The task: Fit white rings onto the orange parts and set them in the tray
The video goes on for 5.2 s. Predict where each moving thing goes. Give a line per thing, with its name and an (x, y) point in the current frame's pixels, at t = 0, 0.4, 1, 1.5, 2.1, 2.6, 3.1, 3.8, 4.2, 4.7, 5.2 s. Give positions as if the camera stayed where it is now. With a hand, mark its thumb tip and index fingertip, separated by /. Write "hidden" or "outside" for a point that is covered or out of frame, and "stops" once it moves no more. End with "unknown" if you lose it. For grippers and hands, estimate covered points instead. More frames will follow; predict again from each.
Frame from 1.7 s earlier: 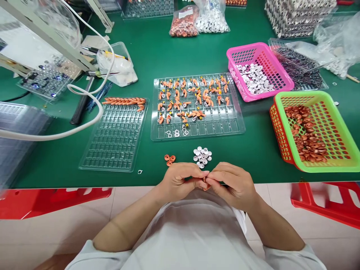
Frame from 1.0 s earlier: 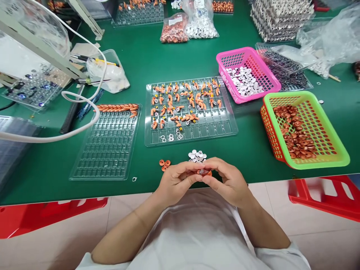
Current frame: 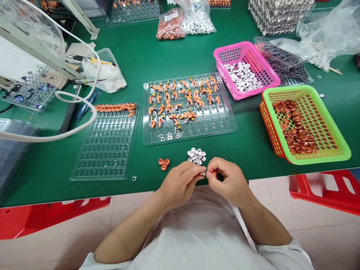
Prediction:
orange plastic part with white ring: (204, 174) (203, 171) (200, 169) (201, 170) (201, 169) (201, 172) (200, 173) (204, 171) (204, 171) (202, 172) (202, 167)
left hand: (199, 175)/(209, 171) (203, 174)/(206, 168) (202, 173)/(202, 165) (201, 173)/(204, 165) (201, 172)/(205, 166) (200, 175)/(207, 169) (198, 176)/(207, 171) (203, 169)/(204, 165) (202, 170)/(203, 167) (199, 170)/(204, 168) (204, 167)/(207, 162)
right hand: (208, 175)/(211, 179) (208, 170)/(208, 172) (208, 169)/(208, 173) (207, 168)/(208, 174) (206, 168)/(208, 174) (203, 170)/(206, 172) (200, 172)/(206, 175) (206, 173)/(206, 169) (206, 174)/(202, 170) (203, 174)/(197, 170) (207, 168)/(204, 165)

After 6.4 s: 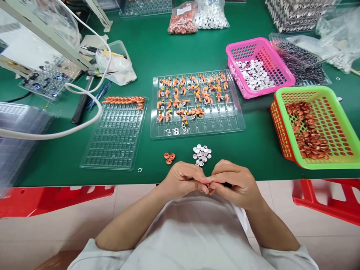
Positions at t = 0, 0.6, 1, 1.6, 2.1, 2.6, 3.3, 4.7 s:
orange plastic part with white ring: (209, 187) (210, 174) (209, 173) (212, 167) (212, 169) (208, 170) (213, 171) (213, 172)
left hand: (208, 189)/(211, 183) (212, 174)/(215, 170) (212, 175)/(214, 168) (209, 166)/(209, 163) (207, 168)/(208, 167) (202, 166)/(205, 168) (210, 181)/(210, 176) (214, 178)/(217, 171)
right hand: (212, 183)/(205, 184) (211, 170)/(205, 172) (211, 170)/(205, 171) (214, 171)/(209, 164) (213, 174)/(209, 162) (220, 168)/(214, 163) (220, 172)/(217, 168) (219, 172)/(216, 168)

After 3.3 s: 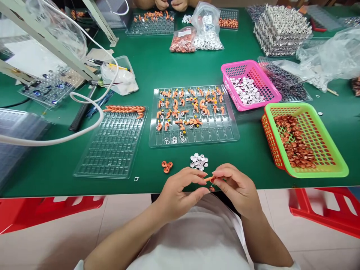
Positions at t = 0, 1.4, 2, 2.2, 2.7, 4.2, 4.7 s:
orange plastic part with white ring: (210, 179) (209, 181) (207, 183) (207, 182) (208, 178) (210, 173) (212, 171)
left hand: (206, 189)/(207, 185) (211, 186)/(214, 180) (206, 180)/(210, 177) (208, 182)/(212, 177) (205, 181)/(212, 176) (215, 177)/(212, 170) (214, 176)/(213, 170)

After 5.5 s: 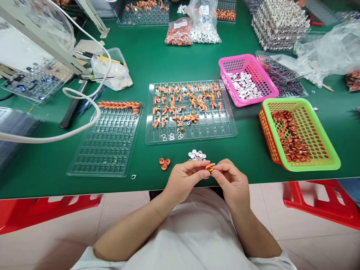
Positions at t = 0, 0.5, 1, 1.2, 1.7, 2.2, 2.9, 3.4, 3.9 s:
left hand: (212, 172)/(210, 164) (211, 174)/(211, 166) (209, 170)/(210, 165) (211, 171)/(211, 166) (210, 171)/(212, 167) (208, 174)/(215, 171) (210, 174)/(212, 171) stops

